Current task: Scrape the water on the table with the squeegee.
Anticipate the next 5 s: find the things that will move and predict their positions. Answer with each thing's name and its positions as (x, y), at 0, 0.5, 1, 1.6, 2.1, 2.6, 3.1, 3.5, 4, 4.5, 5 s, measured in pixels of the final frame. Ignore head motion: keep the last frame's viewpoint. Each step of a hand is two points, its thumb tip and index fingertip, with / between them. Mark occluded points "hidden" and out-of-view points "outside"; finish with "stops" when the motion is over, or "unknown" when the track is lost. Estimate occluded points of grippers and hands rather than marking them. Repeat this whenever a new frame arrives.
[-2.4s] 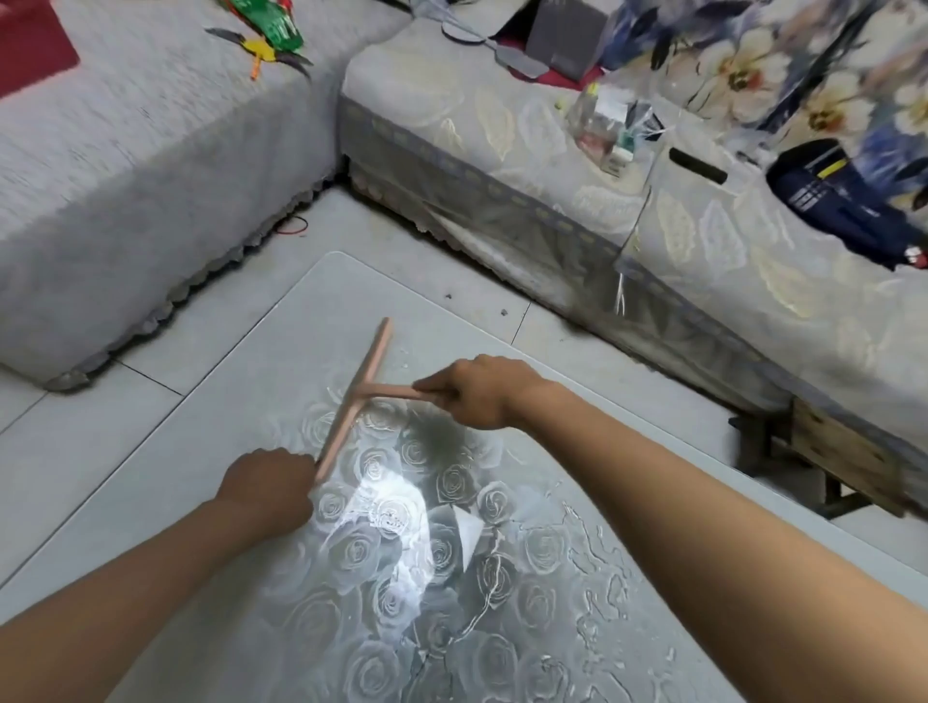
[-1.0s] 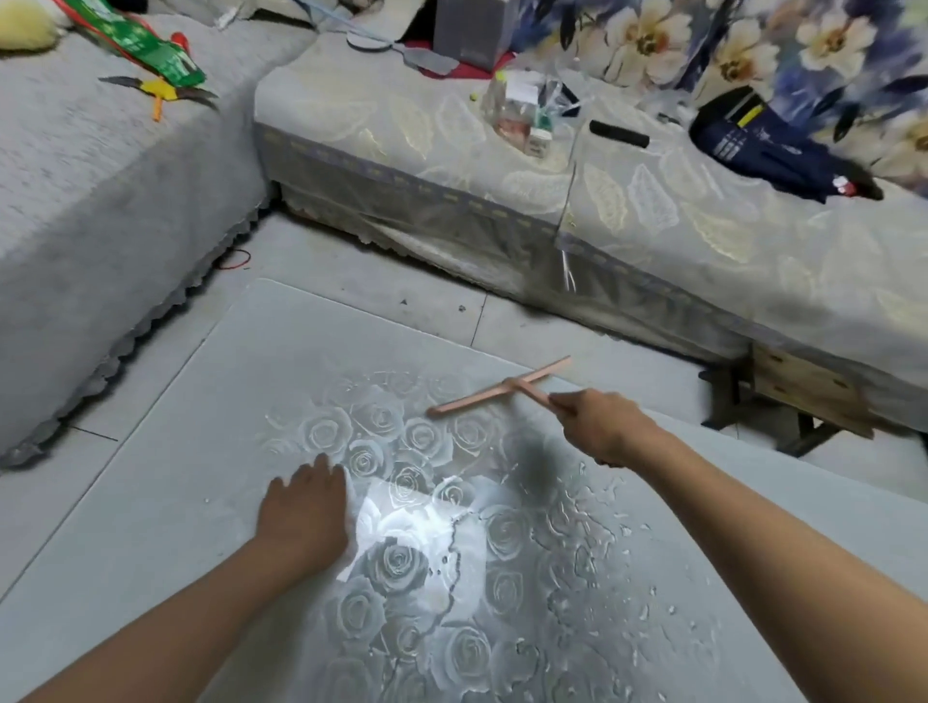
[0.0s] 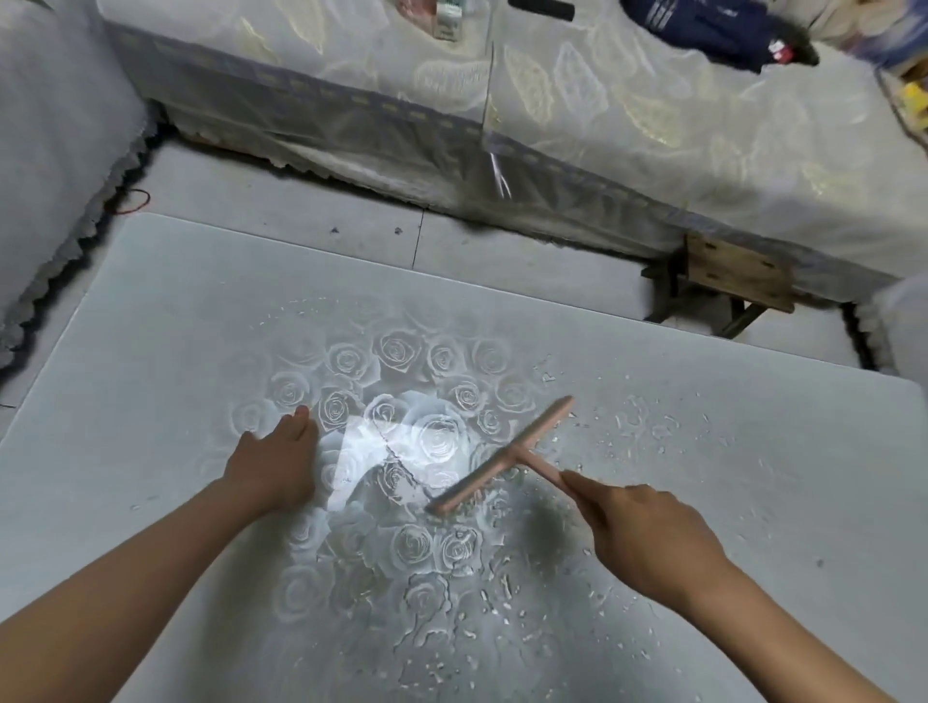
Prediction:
pink squeegee: (523, 457) (380, 540) (356, 616) (415, 688) outside outside outside outside outside outside outside
left hand: (305, 464)/(312, 423) (271, 556)/(286, 486) (231, 644)/(248, 563) outside/(213, 632) outside outside outside outside outside outside outside
right hand: (578, 488)/(551, 451) (466, 565)/(415, 519) (452, 643)/(391, 595) outside/(460, 655) outside/(427, 674) outside outside outside outside outside outside

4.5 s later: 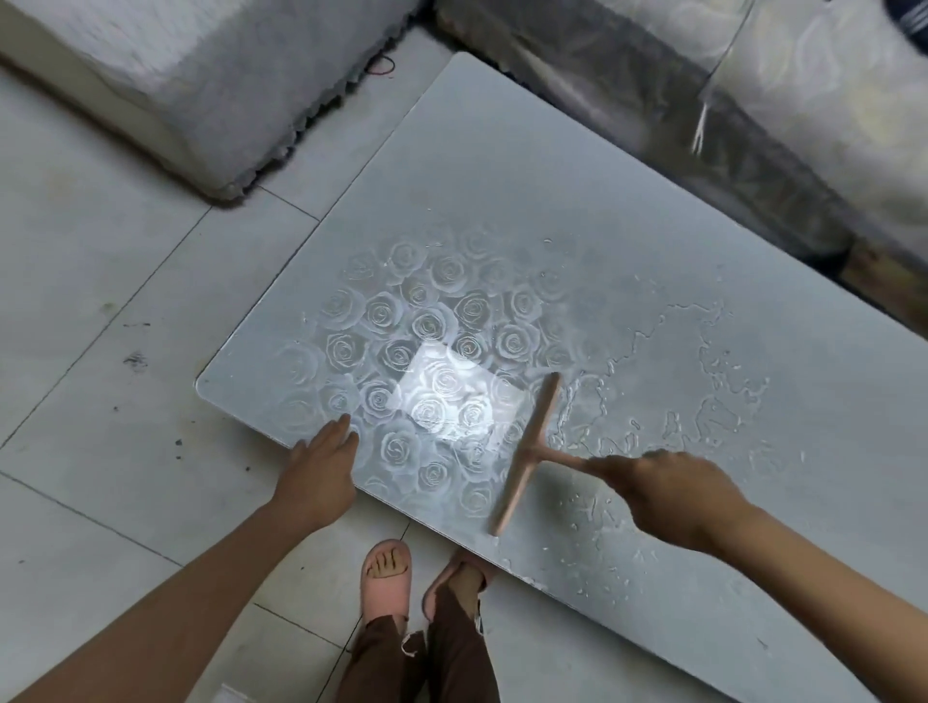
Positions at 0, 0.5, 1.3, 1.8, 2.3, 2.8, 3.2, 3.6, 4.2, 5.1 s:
pink squeegee: (544, 452) (521, 507) (608, 482) (553, 430) (605, 379) (652, 333) (553, 305) (580, 252) (602, 231) (523, 127)
left hand: (341, 470)/(353, 421) (348, 476)/(357, 436) (430, 486)/(431, 443) (461, 478)/(454, 457) (483, 453)/(468, 416) (474, 426)/(465, 391) (476, 423)/(461, 397) (477, 394)/(468, 388) (472, 318)/(464, 279) (453, 244)/(452, 224)
right hand: (621, 470)/(570, 439) (609, 534)/(562, 498) (695, 493)/(641, 465) (618, 437)/(577, 416) (665, 390)/(623, 368) (707, 343)/(669, 326) (606, 312)/(577, 302) (633, 258)/(599, 249) (655, 242)/(626, 233) (570, 137)/(546, 129)

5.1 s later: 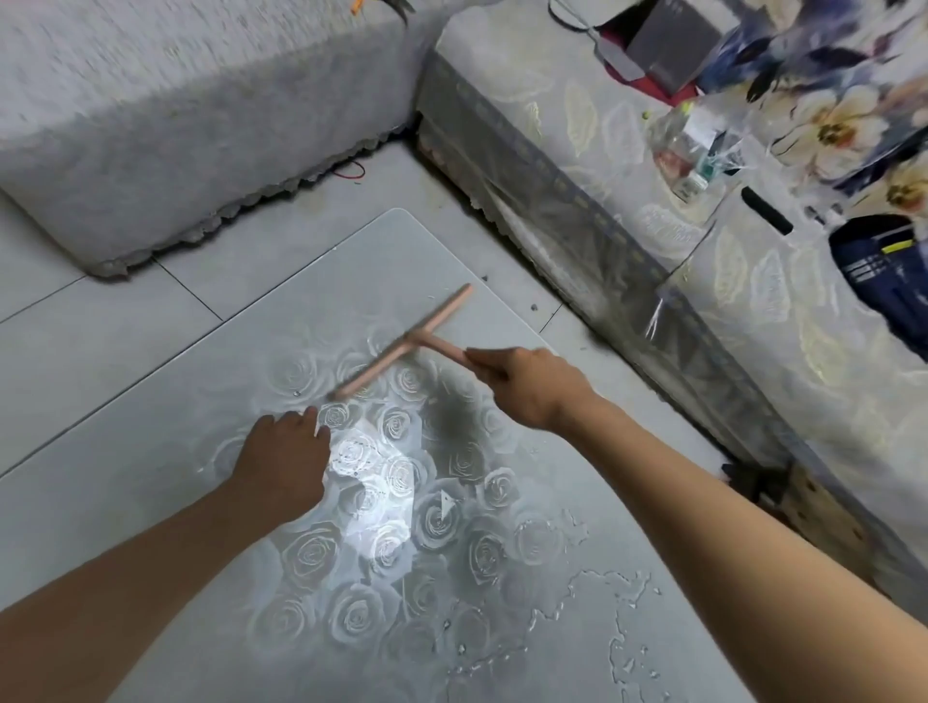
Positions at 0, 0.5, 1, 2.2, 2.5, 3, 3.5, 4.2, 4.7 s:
pink squeegee: (428, 339) (485, 345) (439, 347) (129, 450) (280, 504) outside outside outside (368, 576)
left hand: (310, 456)/(326, 418) (306, 469)/(332, 412) (295, 473)/(329, 412) (78, 623)/(75, 531) (19, 632)/outside outside outside outside (106, 634)/(97, 554)
right hand: (483, 369)/(459, 345) (539, 382)/(515, 363) (487, 386)/(467, 374) (220, 468)/(184, 441) (356, 520)/(294, 482) outside outside outside (459, 599)/(407, 563)

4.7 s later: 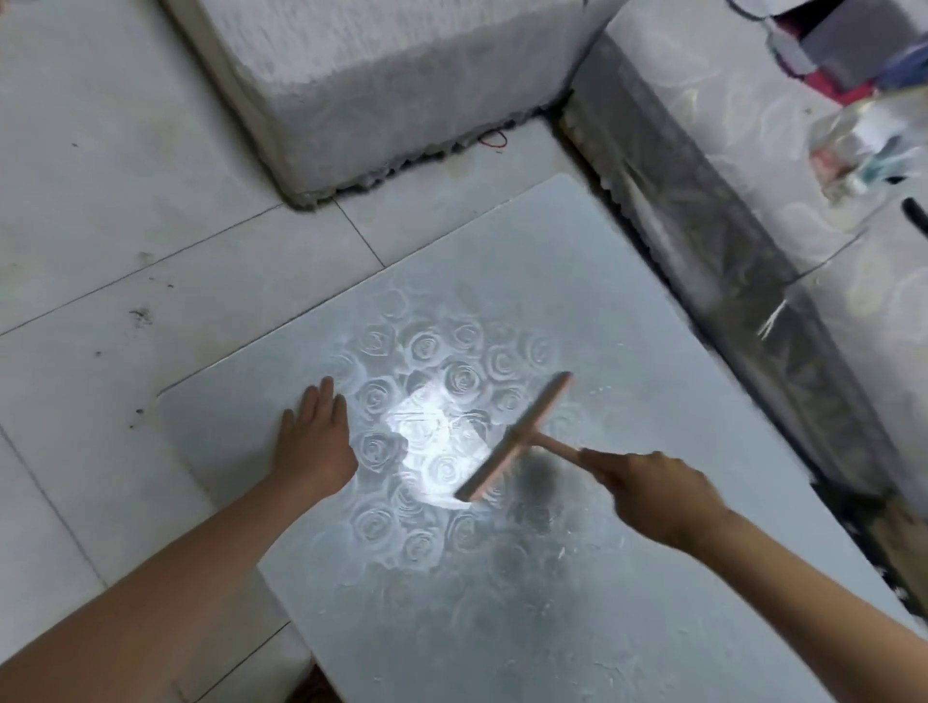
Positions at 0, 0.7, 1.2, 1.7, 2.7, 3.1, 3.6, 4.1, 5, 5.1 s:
pink squeegee: (535, 438) (619, 432) (615, 351) (706, 383) (734, 420) (730, 507) (641, 534) (536, 551) (543, 645) (589, 668)
left hand: (342, 439)/(336, 389) (449, 413)/(461, 368) (514, 391)/(533, 352) (541, 393)/(554, 362) (542, 396)/(551, 362) (542, 400)/(555, 365) (499, 454)/(520, 419) (465, 510)/(477, 470) (370, 587)/(391, 533) (358, 594)/(381, 537)
right hand: (606, 465)/(565, 436) (677, 475)/(646, 448) (670, 377)/(643, 356) (759, 420)/(729, 395) (757, 464)/(740, 440) (762, 570)/(746, 526) (691, 603)/(676, 551) (585, 614)/(564, 558) outside/(587, 652) outside/(638, 678)

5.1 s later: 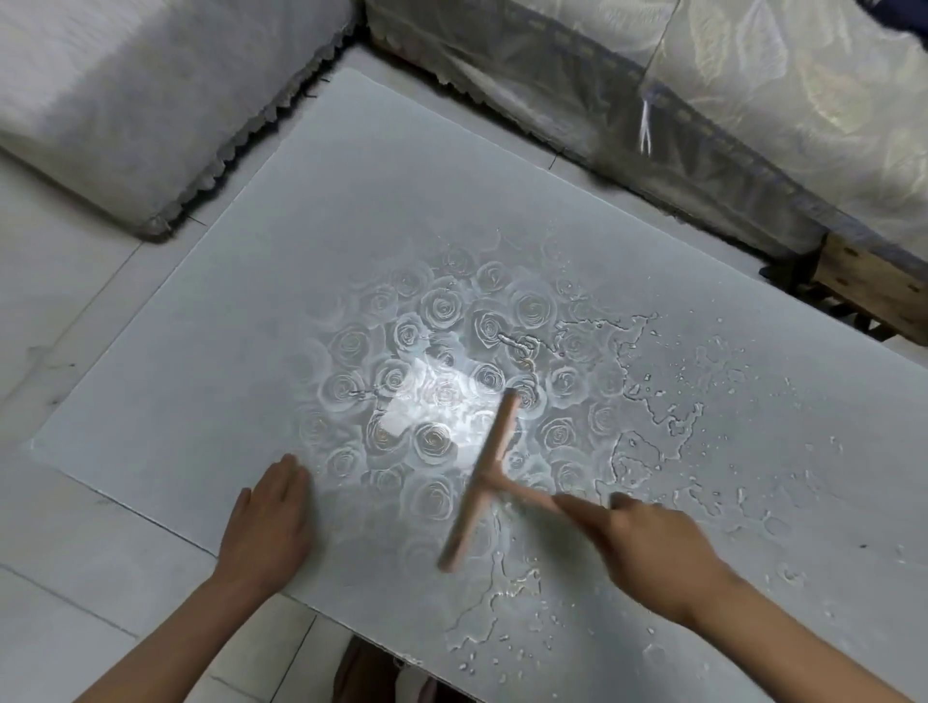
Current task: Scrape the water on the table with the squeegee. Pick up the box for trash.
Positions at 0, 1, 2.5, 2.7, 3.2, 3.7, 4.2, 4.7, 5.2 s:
pink squeegee: (502, 483) (233, 491) (509, 481) (421, 566) (568, 531) outside outside outside outside
left hand: (286, 522)/(297, 470) (177, 561)/(167, 504) (284, 607)/(280, 561) (317, 611)/(309, 561) (355, 639)/(343, 584) outside outside outside outside
right hand: (591, 517)/(546, 469) (343, 511)/(280, 469) (584, 491)/(546, 466) (506, 560)/(459, 537) (646, 540)/(599, 510) (366, 697)/(318, 666) outside outside outside

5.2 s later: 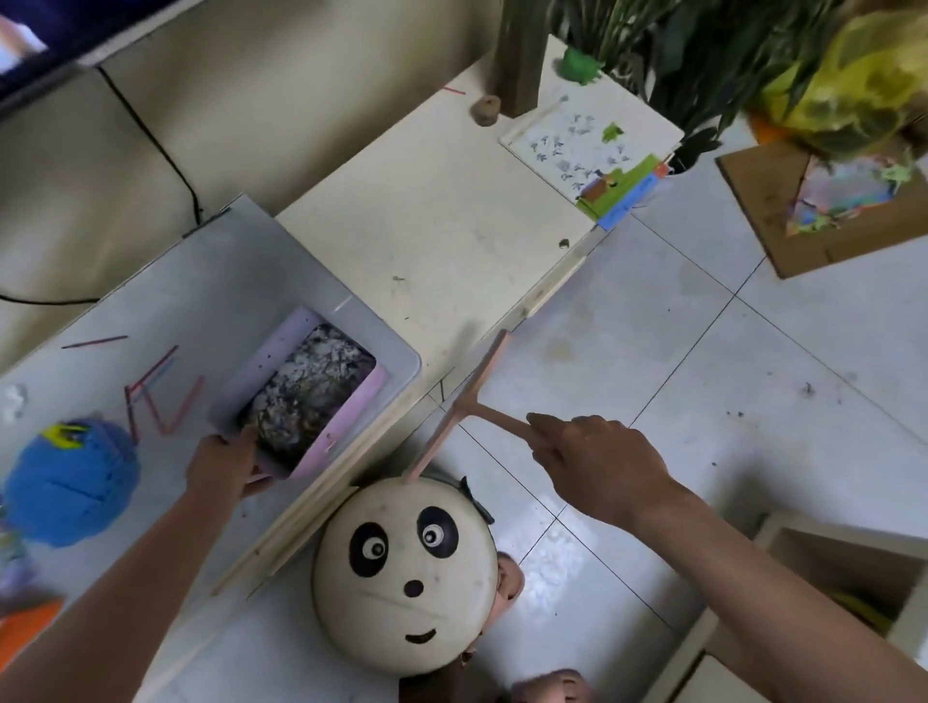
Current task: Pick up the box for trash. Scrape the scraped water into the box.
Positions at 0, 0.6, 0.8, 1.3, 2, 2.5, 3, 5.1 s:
pink squeegee: (478, 410) (591, 436) (707, 479) outside outside outside outside outside
purple rectangular trash box: (300, 397) (426, 374) (519, 394) (752, 522) outside outside outside outside
left hand: (258, 431)/(257, 443) (376, 426)/(383, 414) (468, 415)/(468, 405) (726, 529)/(736, 526) outside outside outside outside
right hand: (537, 436)/(530, 420) (660, 487)/(648, 466) (787, 555)/(766, 516) outside outside outside outside outside

